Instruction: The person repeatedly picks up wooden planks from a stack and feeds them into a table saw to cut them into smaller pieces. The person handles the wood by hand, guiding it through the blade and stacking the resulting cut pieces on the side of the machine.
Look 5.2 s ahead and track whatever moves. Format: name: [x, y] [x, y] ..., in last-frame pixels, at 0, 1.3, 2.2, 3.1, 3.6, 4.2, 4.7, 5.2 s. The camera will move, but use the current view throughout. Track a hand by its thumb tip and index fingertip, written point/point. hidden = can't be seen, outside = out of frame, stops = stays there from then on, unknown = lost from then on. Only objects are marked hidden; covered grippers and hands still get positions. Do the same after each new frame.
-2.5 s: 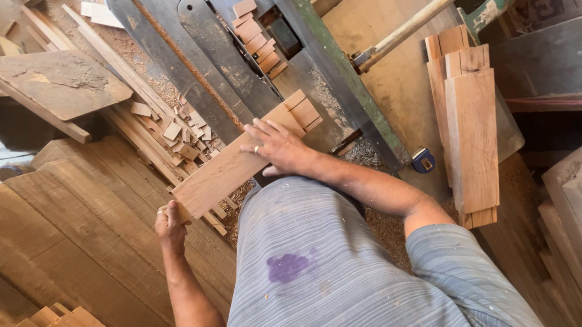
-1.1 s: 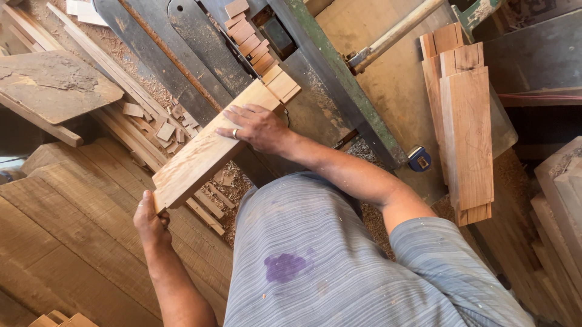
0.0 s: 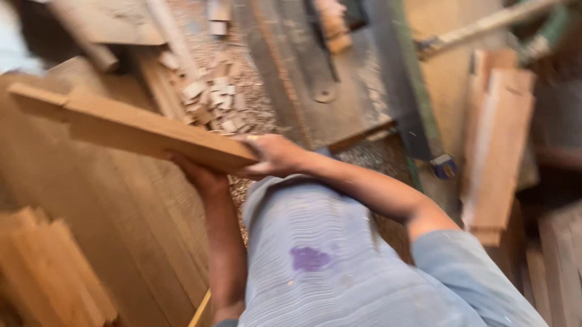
wooden plank with tenon ends: [136, 130] [32, 277] hidden [54, 240] stops
wooden plank with tenon ends: [502, 153] [502, 153] [489, 150] [276, 136] [268, 132] [270, 110] [270, 108] [268, 104]
left hand: [165, 154]/[184, 131] [59, 249]/[45, 262] [219, 153]/[217, 146] [186, 156]/[186, 153] [181, 145]/[187, 141] [180, 123]/[185, 121] [181, 118]/[185, 115] [179, 123]/[189, 124]
right hand: [246, 175]/[237, 144] [264, 129]/[257, 110] [457, 171]/[511, 156] [283, 157]/[276, 149] [288, 141]/[276, 131] [286, 103]/[272, 95] [287, 102]/[273, 93] [286, 97]/[269, 94]

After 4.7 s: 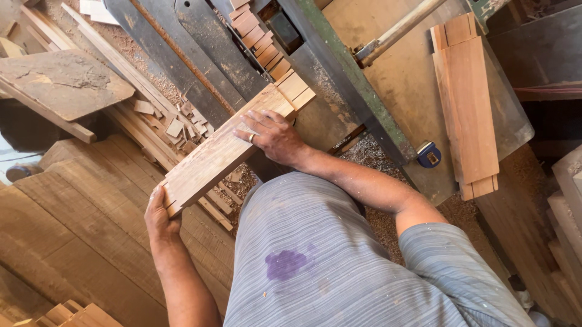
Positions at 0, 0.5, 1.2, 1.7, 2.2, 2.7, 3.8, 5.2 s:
wooden plank with tenon ends: [236, 145] [232, 143] [240, 155] [235, 146] [232, 142] [226, 140] [103, 221] [248, 162]
left hand: [158, 180]/[162, 173] [157, 187]/[169, 181] [166, 194]/[175, 192] [160, 189]/[167, 190] [156, 187]/[165, 188] [153, 191]/[165, 189] [123, 236]/[125, 198] [189, 204]/[195, 204]
right hand: [251, 134]/[234, 130] [248, 129]/[231, 131] [272, 145]/[247, 142] [257, 134]/[238, 132] [254, 127]/[233, 127] [253, 118]/[233, 121] [279, 166]/[278, 164] [274, 164]/[276, 164]

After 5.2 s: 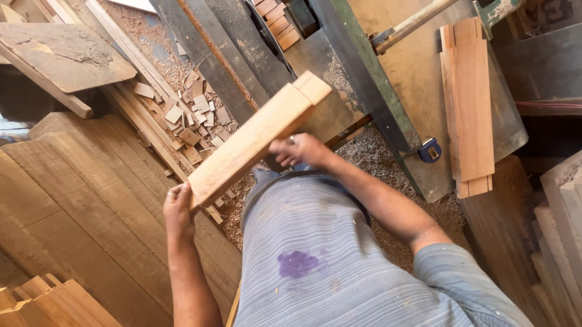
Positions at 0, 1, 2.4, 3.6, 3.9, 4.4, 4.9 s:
wooden plank with tenon ends: [255, 141] [243, 123] [253, 141] [241, 128] [221, 151] [123, 178] [101, 199]
left hand: [188, 182]/[193, 184] [164, 155]/[167, 162] [168, 175]/[180, 178] [149, 161]/[165, 164] [138, 183]/[162, 168] [118, 193]/[149, 164] [97, 205]/[125, 173]
right hand: [279, 147]/[279, 149] [262, 116]/[247, 111] [279, 129]/[260, 124] [265, 113]/[248, 113] [256, 152]/[246, 135] [250, 193]/[227, 170] [240, 203]/[226, 194]

